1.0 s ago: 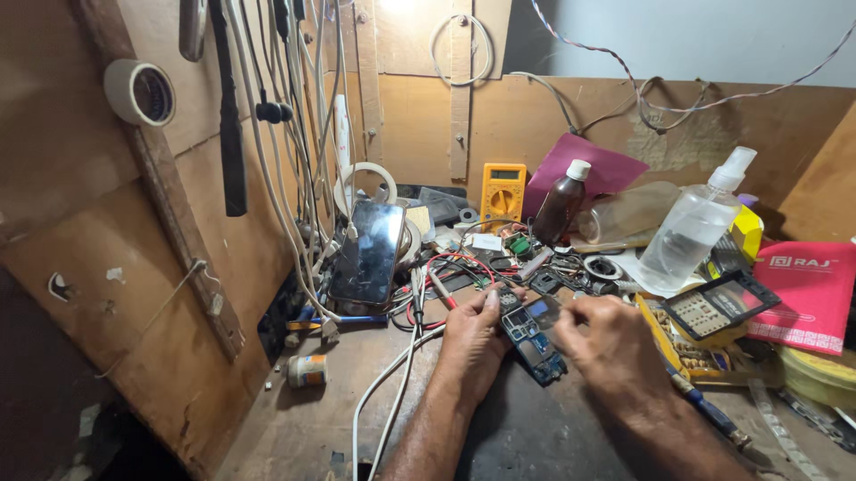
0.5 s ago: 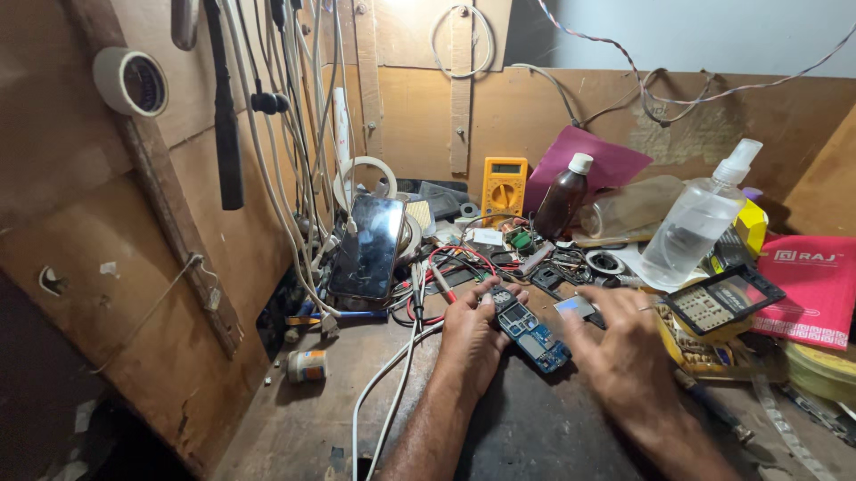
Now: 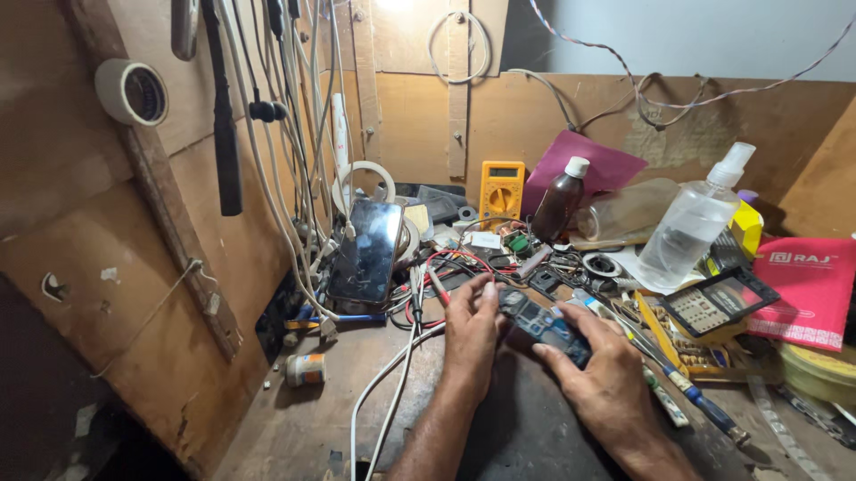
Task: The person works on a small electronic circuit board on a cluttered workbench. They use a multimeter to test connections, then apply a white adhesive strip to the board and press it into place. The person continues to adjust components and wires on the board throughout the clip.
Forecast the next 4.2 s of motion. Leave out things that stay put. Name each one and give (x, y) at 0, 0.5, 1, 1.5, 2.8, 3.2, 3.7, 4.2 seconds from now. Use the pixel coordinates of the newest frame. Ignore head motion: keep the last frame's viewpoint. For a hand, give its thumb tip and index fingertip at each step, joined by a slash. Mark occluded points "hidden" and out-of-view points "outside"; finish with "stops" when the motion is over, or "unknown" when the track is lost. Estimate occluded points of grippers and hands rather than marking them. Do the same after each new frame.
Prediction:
blue phone circuit board: (542, 325) (551, 342) (535, 341) (540, 329) (512, 336) stops
left hand: (488, 288)/(490, 277) (510, 319)/(515, 279) (505, 356)/(501, 316) (519, 346)/(501, 322) (485, 341)/(493, 259) (511, 330)/(481, 246) outside/(10, 363) outside
right hand: (540, 351)/(563, 306) (547, 362)/(560, 317) (555, 347)/(580, 298) (565, 339)/(590, 302) (559, 336)/(571, 286) (515, 315)/(573, 246) (504, 313)/(554, 246) (512, 323)/(567, 262)

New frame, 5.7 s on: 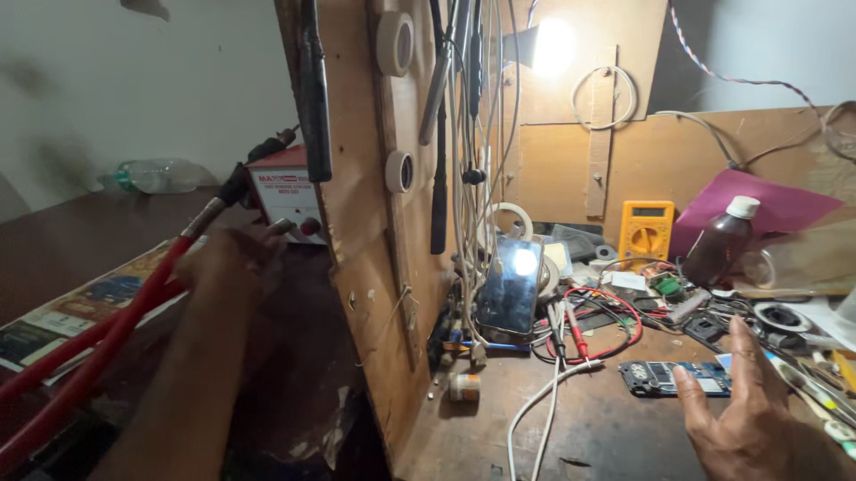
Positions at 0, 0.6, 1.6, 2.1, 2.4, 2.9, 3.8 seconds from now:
black hot air gun with red hose: (241, 180) hidden (400, 137) (724, 318) (721, 272) (703, 272) (653, 283)
left hand: (199, 207)/(182, 209) (391, 241)/(370, 204) (502, 328)/(499, 300) (620, 344)/(607, 310) (706, 349)/(761, 305) (709, 273)/(699, 260) (623, 259)/(629, 270)
right hand: (684, 373)/(748, 320) (673, 365)/(737, 313) (842, 364)/outside (639, 361)/(685, 290) (662, 281)/(683, 243) (667, 292)/(677, 253) (663, 389)/(683, 334)

